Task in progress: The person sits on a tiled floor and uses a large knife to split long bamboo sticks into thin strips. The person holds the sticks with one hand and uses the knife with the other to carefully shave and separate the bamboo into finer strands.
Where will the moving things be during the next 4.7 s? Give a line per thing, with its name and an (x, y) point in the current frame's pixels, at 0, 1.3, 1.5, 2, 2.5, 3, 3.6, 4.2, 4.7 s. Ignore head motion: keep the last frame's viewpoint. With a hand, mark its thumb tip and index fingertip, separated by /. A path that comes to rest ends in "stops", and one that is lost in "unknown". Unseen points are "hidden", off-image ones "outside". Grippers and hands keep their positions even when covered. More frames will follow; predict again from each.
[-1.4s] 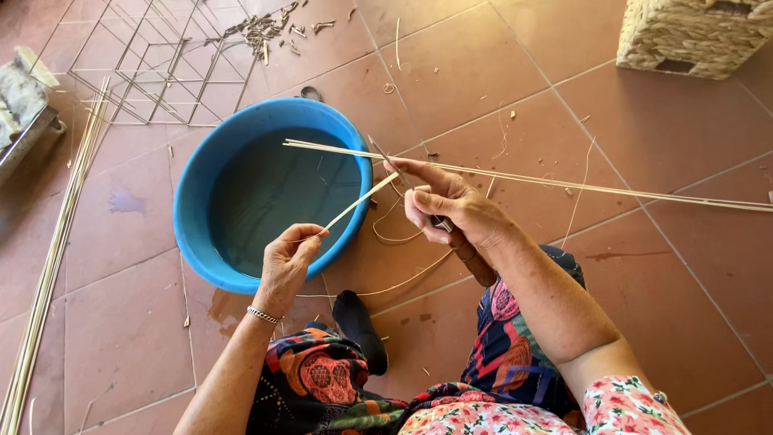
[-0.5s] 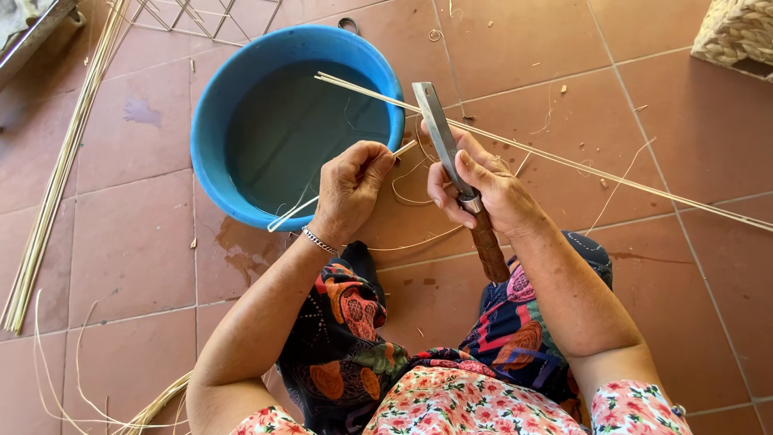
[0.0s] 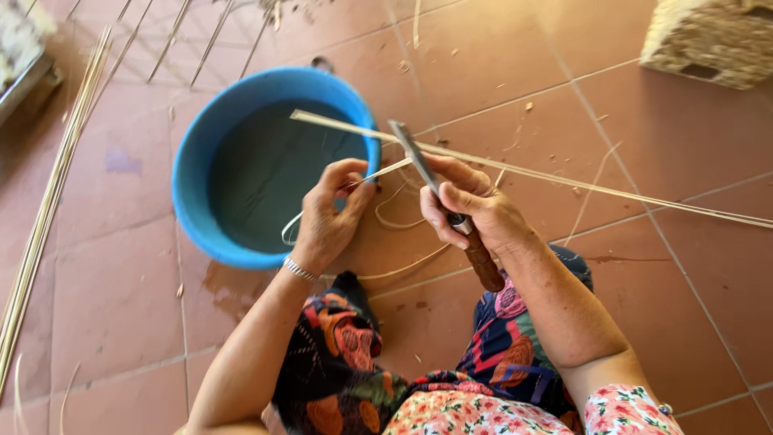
large knife with wooden handle: (449, 209) (498, 150) (510, 141) (670, 123) (528, 143) (490, 150) (448, 191) (437, 181) (430, 144)
thin flexible bamboo strip: (344, 188) (375, 197) (374, 203) (298, 187) (331, 205) (379, 231) (272, 243) (270, 255) (268, 241)
left hand: (369, 185)/(364, 168) (367, 204)/(368, 197) (366, 209)/(368, 201) (293, 191)/(292, 188) (310, 215)/(327, 200) (375, 241)/(375, 208) (384, 177)/(394, 171) (363, 178)/(370, 177) (241, 183)/(239, 175)
right hand: (447, 185)/(415, 155) (465, 141)/(469, 111) (488, 118)/(486, 133) (682, 92)/(669, 103) (525, 106)/(498, 109) (460, 141)/(454, 147) (420, 179)/(423, 155) (422, 168)/(416, 150) (427, 146)/(432, 121)

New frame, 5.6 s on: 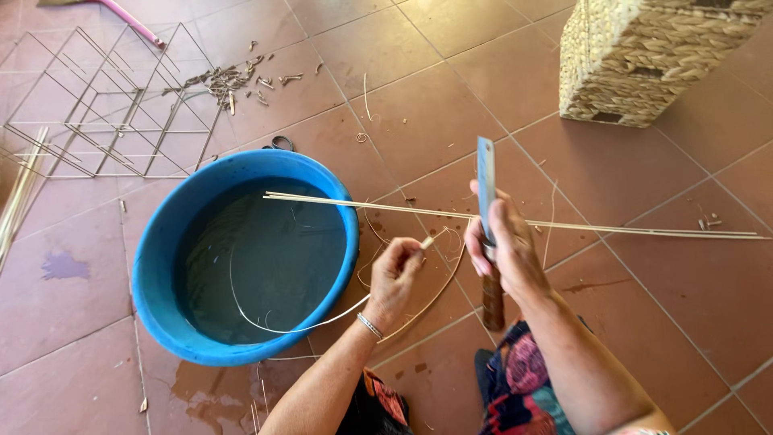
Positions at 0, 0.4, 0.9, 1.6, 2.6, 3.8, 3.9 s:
large knife with wooden handle: (489, 236) (485, 273) (518, 318) (485, 346) stops
thin flexible bamboo strip: (290, 331) (294, 290) (297, 294) (289, 351) (315, 318) (322, 304) (322, 304)
left hand: (420, 250)/(420, 246) (442, 272)/(437, 270) (440, 281)/(436, 276) (433, 288)/(431, 286) (443, 306)/(442, 304) (444, 314)/(440, 314) (444, 314)/(440, 314)
right hand: (499, 203)/(471, 184) (494, 244)/(469, 224) (538, 286)/(497, 257) (494, 304)/(449, 276) (492, 313)/(449, 292) (493, 317)/(455, 320) (493, 318)/(455, 318)

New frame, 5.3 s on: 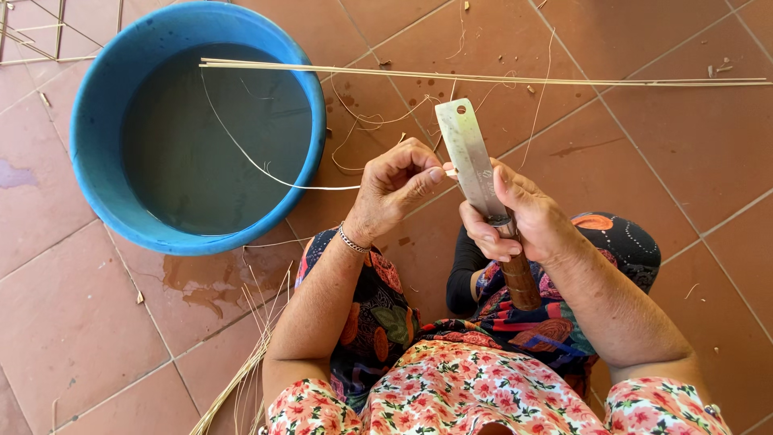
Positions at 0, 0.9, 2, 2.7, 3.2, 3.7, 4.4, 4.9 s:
large knife with wooden handle: (489, 205) (489, 205) (478, 196) (490, 198) (485, 197) (477, 191) (484, 195) (497, 176)
thin flexible bamboo strip: (300, 187) (300, 186) (302, 195) (304, 187) (307, 189) (298, 205) (307, 211) (319, 197)
left hand: (440, 176)/(436, 175) (446, 179)/(438, 184) (448, 174)/(440, 174) (443, 176)/(436, 180) (448, 177)/(440, 182) (442, 168)/(433, 166) (444, 174)/(442, 179) (421, 186)/(419, 190)
right hand: (506, 166)/(448, 170) (501, 166)/(452, 170) (493, 163)/(469, 177) (513, 159)/(453, 172) (506, 154)/(452, 184) (492, 159)/(470, 179) (489, 160)/(477, 180) (513, 140)/(488, 160)

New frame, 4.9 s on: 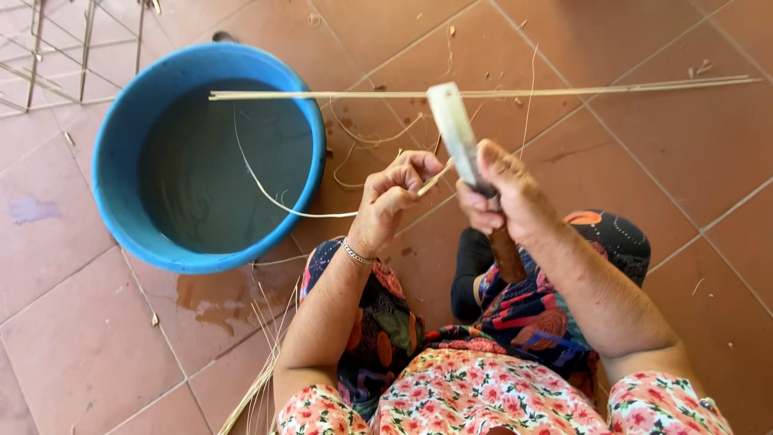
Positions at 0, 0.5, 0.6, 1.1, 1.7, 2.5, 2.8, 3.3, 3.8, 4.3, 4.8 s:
large knife with wooden handle: (478, 185) (490, 184) (483, 196) (481, 341) (529, 253) (538, 145) (532, 147) (488, 216) (466, 214) (492, 179) (504, 167)
thin flexible bamboo strip: (316, 216) (323, 223) (323, 220) (334, 250) (359, 236) (366, 218) (385, 213) (394, 202) (408, 191) (417, 179) (420, 174)
left hand: (410, 200)/(409, 203) (433, 186)/(434, 180) (432, 187)/(433, 183) (427, 353)/(430, 336) (435, 302)/(429, 283) (423, 234)/(417, 225) (416, 223)/(414, 217) (418, 203)/(414, 195) (429, 202)/(407, 191) (422, 183)/(419, 180) (419, 178)/(417, 180)
right hand: (489, 151)/(469, 171) (514, 152)/(456, 159) (496, 163)/(447, 174) (519, 315)/(478, 356) (562, 246)/(480, 269) (570, 114)/(507, 125) (556, 105)/(508, 121) (509, 202)/(452, 182) (476, 200)/(433, 191) (500, 140)/(454, 154) (507, 125)/(471, 136)

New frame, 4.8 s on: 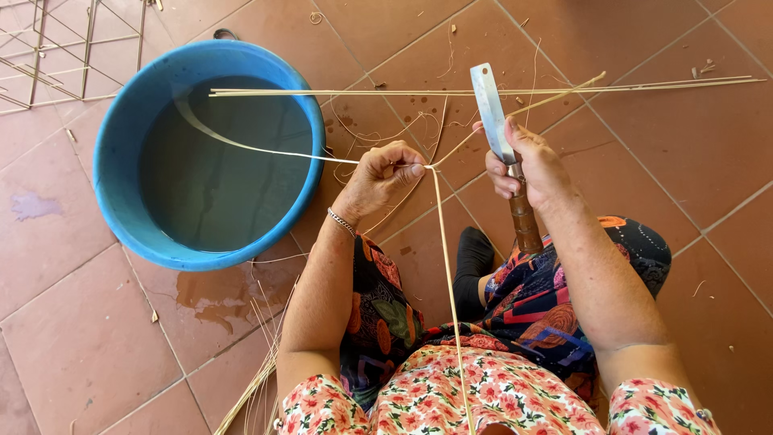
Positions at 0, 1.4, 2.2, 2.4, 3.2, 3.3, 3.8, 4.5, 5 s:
large knife with wooden handle: (510, 161) (466, 188) (463, 209) (460, 189) (452, 198) (460, 200) (473, 204) (497, 210) (500, 163)
thin flexible bamboo strip: (425, 167) (421, 159) (412, 191) (415, 157) (414, 172) (407, 169) (419, 301) (435, 247) (430, 208)
left hand: (424, 170)/(422, 173) (424, 159)/(422, 159) (404, 190)/(406, 186) (425, 158)/(409, 130) (437, 178)/(446, 150) (422, 168)/(405, 146) (421, 318)/(412, 287) (436, 251)/(431, 233) (422, 206)/(418, 202)
right hand: (513, 118)/(476, 129) (470, 146)/(435, 160) (470, 177)/(421, 196) (462, 144)/(433, 167) (450, 168)/(430, 183) (465, 166)/(430, 173) (525, 299)/(464, 290) (508, 173)/(443, 191) (507, 118)/(457, 133)

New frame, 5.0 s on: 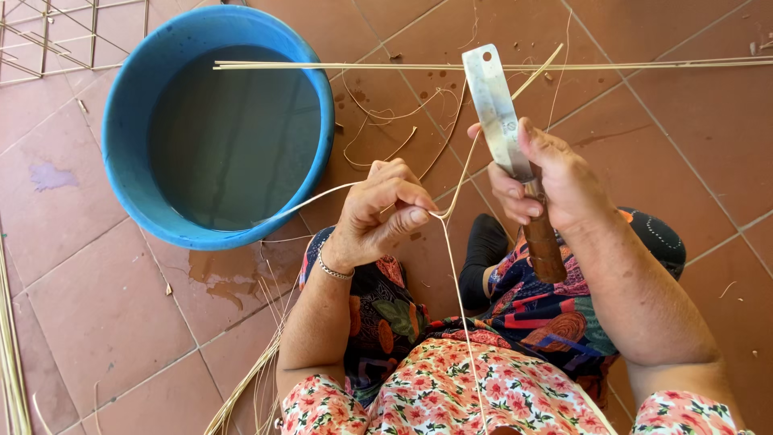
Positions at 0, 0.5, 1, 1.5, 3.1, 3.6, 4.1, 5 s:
large knife with wooden handle: (519, 169) (539, 147) (545, 142) (559, 124) hidden hidden hidden (604, 128)
thin flexible bamboo strip: (441, 217) (454, 209) (464, 210) (434, 213) (223, 432) outside hidden hidden
left hand: (432, 218)/(428, 213) (425, 202)/(419, 197) (424, 189)/(420, 187) (421, 173)/(422, 174) outside outside (279, 402)/(245, 376) (283, 336)/(269, 305)
right hand: (530, 121)/(472, 132) (558, 96)/(504, 107) (564, 89)/(521, 99) (582, 71)/(545, 80) unknown

